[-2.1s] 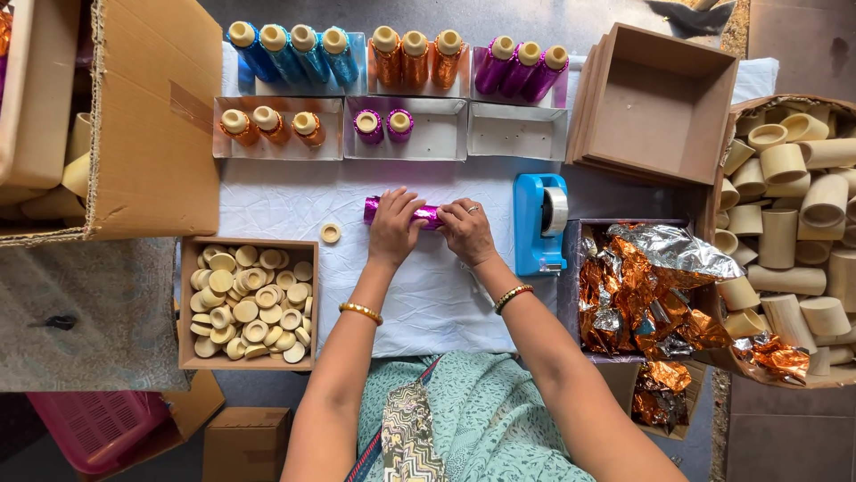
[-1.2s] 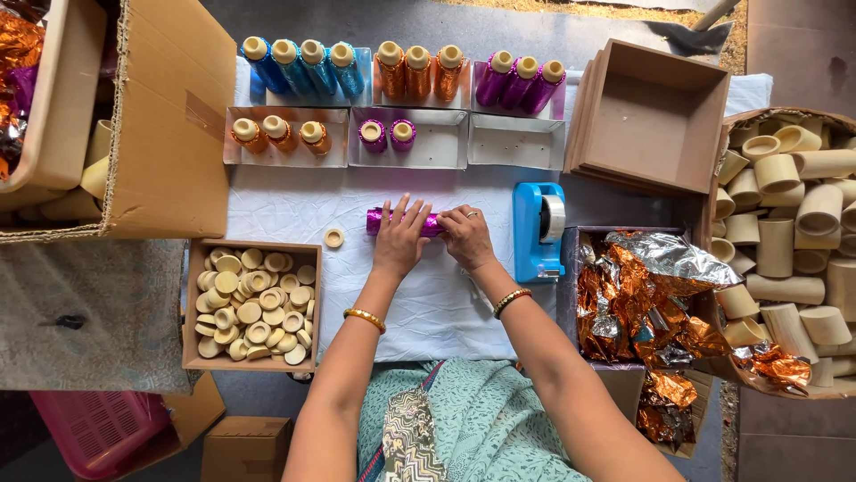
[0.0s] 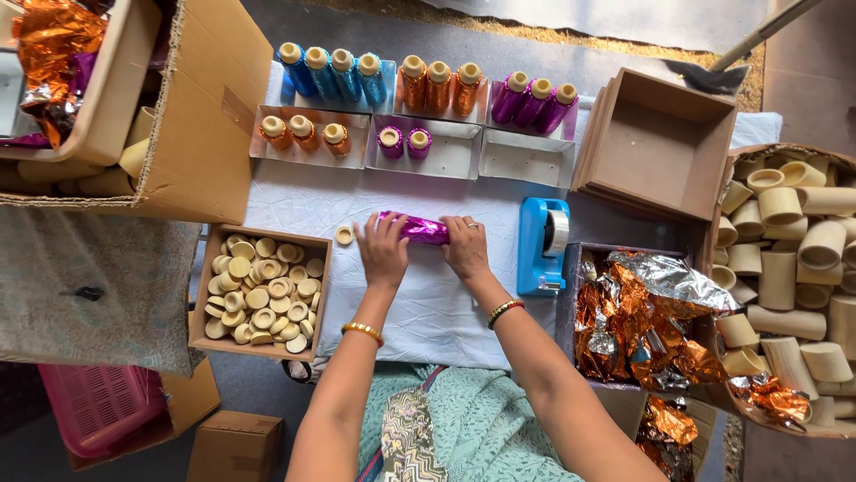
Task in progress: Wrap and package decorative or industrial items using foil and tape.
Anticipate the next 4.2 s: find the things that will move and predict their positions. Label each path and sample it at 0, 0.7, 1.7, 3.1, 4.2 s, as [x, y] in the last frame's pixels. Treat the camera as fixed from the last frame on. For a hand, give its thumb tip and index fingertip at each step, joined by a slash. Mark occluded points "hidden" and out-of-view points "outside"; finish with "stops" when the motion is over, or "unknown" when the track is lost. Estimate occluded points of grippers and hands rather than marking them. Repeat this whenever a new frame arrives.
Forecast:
purple foil-wrapped tube: [415, 229] [436, 229] [458, 215] [449, 231] [441, 240]
left hand: [407, 240]/[403, 216] [428, 255]/[416, 218] [424, 234]/[426, 216] [439, 237]/[439, 225] [440, 246]/[433, 243]

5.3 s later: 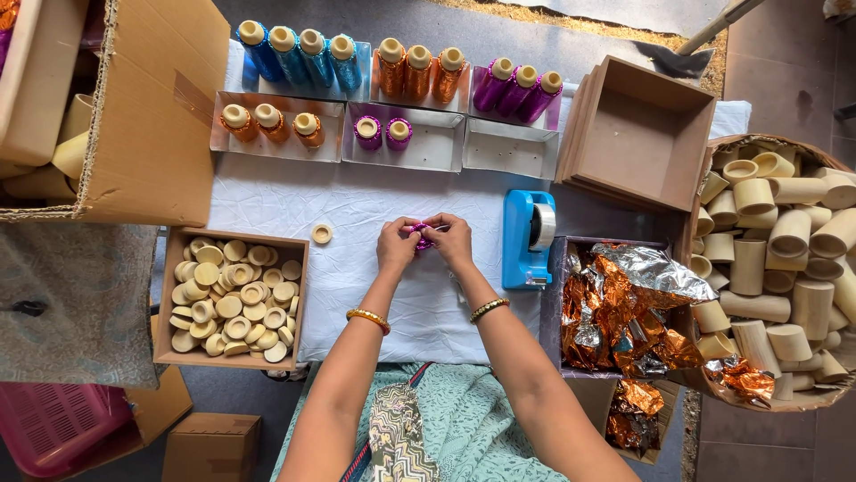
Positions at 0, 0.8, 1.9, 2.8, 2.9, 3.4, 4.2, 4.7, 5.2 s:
left hand: [418, 234]/[417, 225] [422, 239]/[420, 224] [422, 235]/[418, 227] [391, 239]/[400, 234] [397, 241]/[407, 234] [386, 231]/[394, 219] [403, 227]/[402, 219] [415, 233]/[408, 226] [405, 236]/[401, 225]
right hand: [422, 231]/[423, 224] [429, 235]/[426, 227] [431, 245]/[430, 227] [420, 240]/[429, 217] [407, 257]/[421, 221] [408, 243]/[414, 214] [420, 241]/[429, 215] [420, 259]/[418, 230] [409, 259]/[417, 232]

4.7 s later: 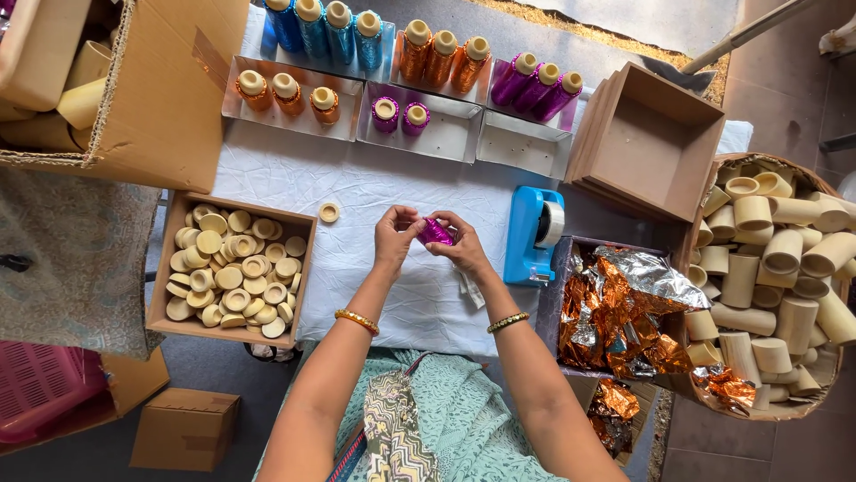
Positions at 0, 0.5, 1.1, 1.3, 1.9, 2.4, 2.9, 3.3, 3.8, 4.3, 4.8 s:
purple foil-wrapped tube: [436, 233] [426, 229] [424, 221] stops
right hand: [427, 248]/[427, 219] [417, 246]/[427, 221] [416, 239]/[437, 208] [421, 229]/[446, 204] [442, 220]/[442, 210] [432, 219]/[430, 212] [434, 223]/[430, 215] stops

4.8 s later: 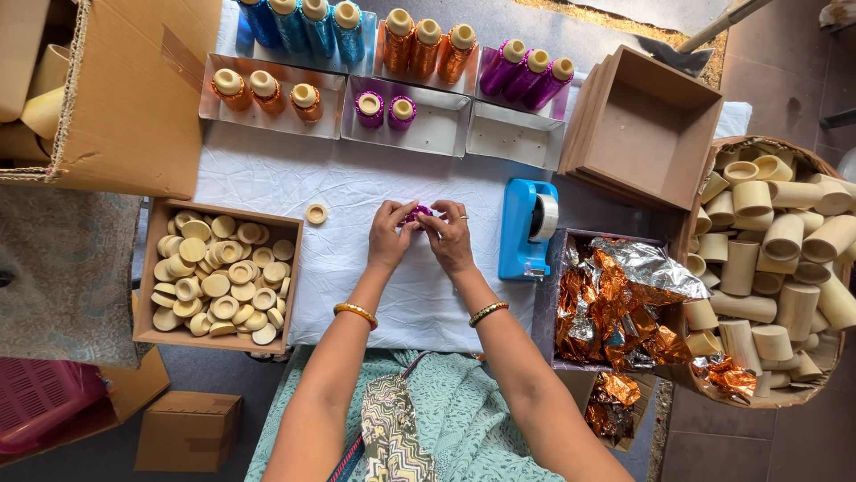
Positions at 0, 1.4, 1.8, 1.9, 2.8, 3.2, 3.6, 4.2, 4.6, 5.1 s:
right hand: [421, 222]/[420, 213] [531, 261]/[528, 256] [532, 269]/[536, 269] [526, 300]/[530, 303] [510, 342]/[514, 346] [515, 332]/[516, 326] [535, 281]/[544, 276] [530, 277]/[543, 269] [546, 262]/[550, 264] [531, 270]/[538, 273]

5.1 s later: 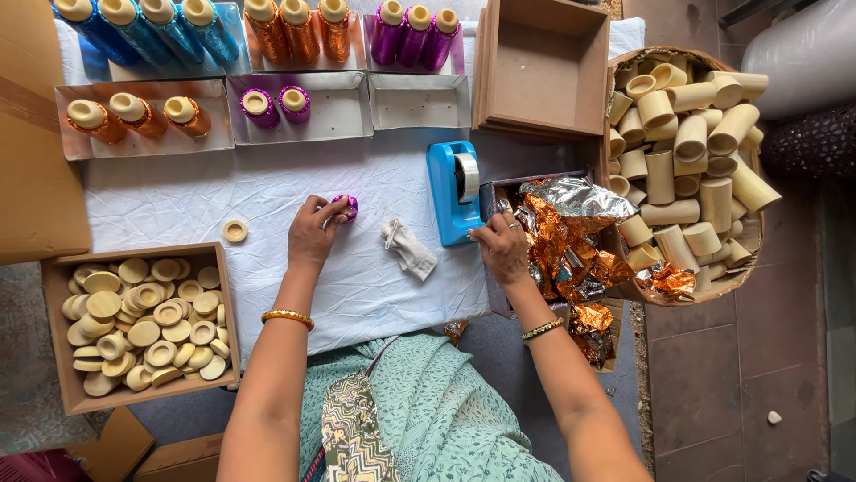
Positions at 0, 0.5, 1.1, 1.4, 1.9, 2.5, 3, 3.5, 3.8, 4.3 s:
right hand: [471, 234]/[477, 235] [472, 224]/[476, 220] [483, 225]/[476, 227] [487, 246]/[477, 244] [480, 221]/[483, 213] [463, 222]/[476, 222] [477, 221]/[483, 215] [496, 233]/[496, 231] [485, 230]/[479, 219] [471, 233]/[475, 239]

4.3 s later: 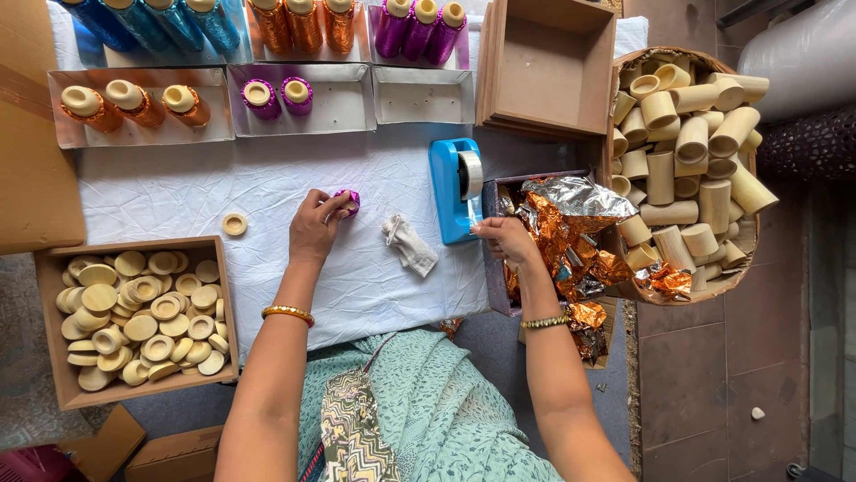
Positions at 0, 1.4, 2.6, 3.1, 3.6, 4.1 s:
strip of clear tape: [472, 214] [398, 236] [358, 200] stops
left hand: [347, 210]/[350, 194] [352, 209]/[352, 194] [351, 215]/[353, 199] [351, 217]/[351, 199] [350, 216]/[339, 208] [352, 215]/[341, 210]
right hand: [472, 228]/[476, 234] [402, 239]/[406, 234] [363, 206]/[362, 203] [359, 206]/[361, 199] [356, 210]/[362, 196] [354, 209]/[356, 191]

